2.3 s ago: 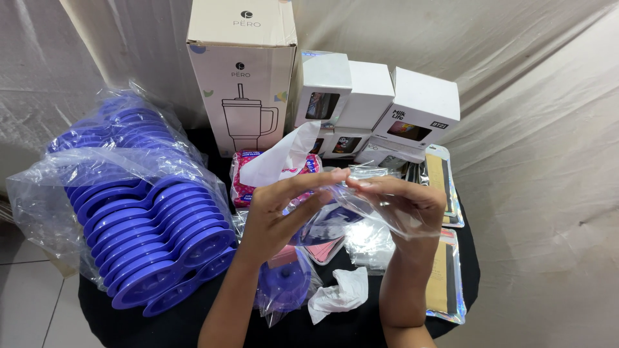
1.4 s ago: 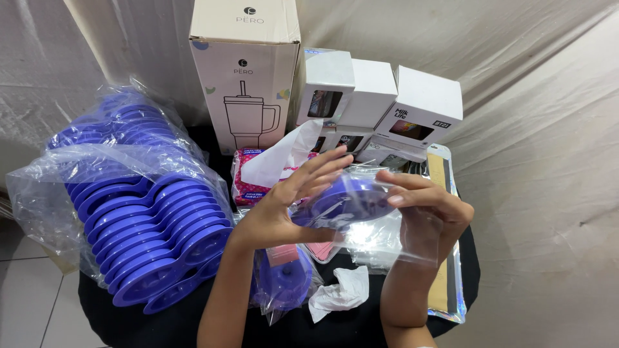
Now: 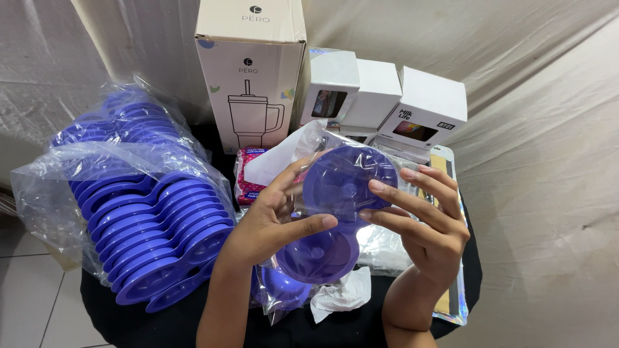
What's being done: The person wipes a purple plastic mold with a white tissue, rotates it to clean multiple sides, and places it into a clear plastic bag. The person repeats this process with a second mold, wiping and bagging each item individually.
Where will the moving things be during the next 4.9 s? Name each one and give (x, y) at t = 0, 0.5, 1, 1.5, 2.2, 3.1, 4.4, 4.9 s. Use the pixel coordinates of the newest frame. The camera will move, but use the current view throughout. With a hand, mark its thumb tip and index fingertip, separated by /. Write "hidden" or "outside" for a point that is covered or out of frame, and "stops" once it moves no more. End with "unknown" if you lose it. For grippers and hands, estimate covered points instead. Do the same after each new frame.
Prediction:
purple mold in clear bag with red card: (335, 215) (335, 214) (331, 197) (345, 197) (333, 198) (321, 198) (324, 213) (337, 192)
left hand: (328, 223)/(324, 153) (326, 210)/(325, 155) (306, 193)/(308, 144) (310, 196)/(331, 152) (297, 178)/(288, 165) (304, 165)/(317, 149) (275, 160)/(312, 146) (326, 187)/(325, 139)
right hand: (389, 208)/(364, 218) (402, 205)/(361, 213) (425, 197)/(397, 192) (368, 200)/(376, 175) (354, 202)/(359, 182) (351, 212)/(364, 159) (394, 168)/(387, 173) (371, 207)/(400, 149)

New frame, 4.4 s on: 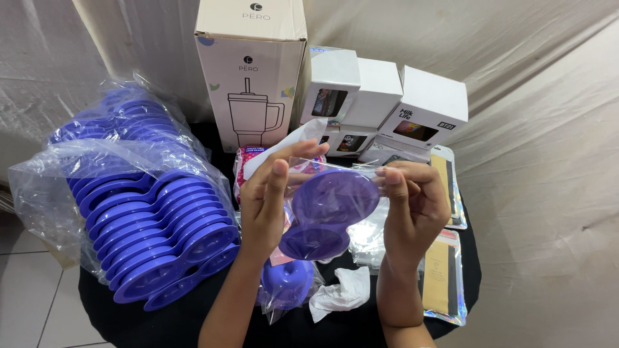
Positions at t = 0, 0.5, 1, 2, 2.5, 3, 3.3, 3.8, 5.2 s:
purple mold in clear bag with red card: (327, 213) (341, 193) (347, 202) (320, 143) (323, 180) (280, 231) (275, 237) (278, 244) (278, 244)
purple double donut mold: (177, 263) (177, 263) (177, 263) (177, 263) (177, 263) (177, 263) (177, 263) (177, 263) (312, 220)
left hand: (278, 159)/(315, 146) (329, 187)/(328, 138) (312, 192)/(324, 146) (318, 178)/(320, 155) (314, 182)/(291, 126) (206, 187)/(202, 151) (167, 231)/(171, 190) (137, 267)/(157, 228) (321, 237)/(318, 183)
right hand: (398, 168)/(391, 173) (374, 207)/(404, 149) (380, 205)/(376, 174) (322, 204)/(326, 182) (331, 197)/(335, 150) (278, 226)/(280, 168) (282, 229)/(282, 186) (289, 219)/(290, 199) (358, 236)/(412, 200)

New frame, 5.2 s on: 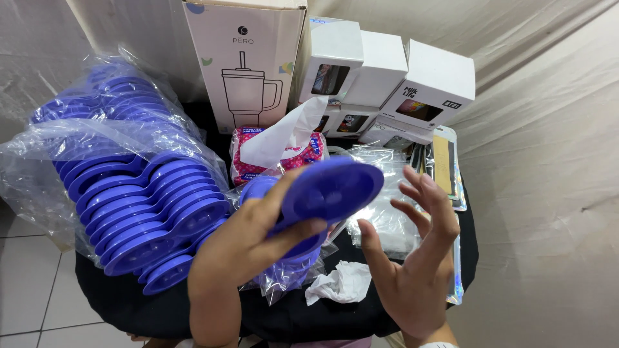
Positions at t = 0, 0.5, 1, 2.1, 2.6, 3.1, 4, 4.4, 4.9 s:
purple double donut mold: (314, 208) (338, 174) (356, 202) (329, 183) (331, 205) (285, 171) (326, 174) (278, 154) (291, 164)
crumpled white tissue: (339, 283) (345, 285) (404, 187) (337, 182) (391, 171) (302, 206) (335, 198) (291, 250) (312, 195)
left hand: (323, 225)/(319, 167) (294, 133)/(332, 126) (332, 178)/(371, 142) (309, 155)/(323, 131) (322, 171)/(345, 152) (247, 145)/(279, 119) (296, 155)/(336, 154) (228, 151)/(258, 162) (262, 162)/(282, 120)
right hand: (362, 223)/(422, 186) (354, 299)/(341, 290) (400, 211)/(407, 207) (352, 189)/(332, 190) (394, 173)/(409, 160) (310, 217)/(293, 199) (322, 224)/(329, 205) (298, 262)/(294, 252) (317, 202)/(308, 185)

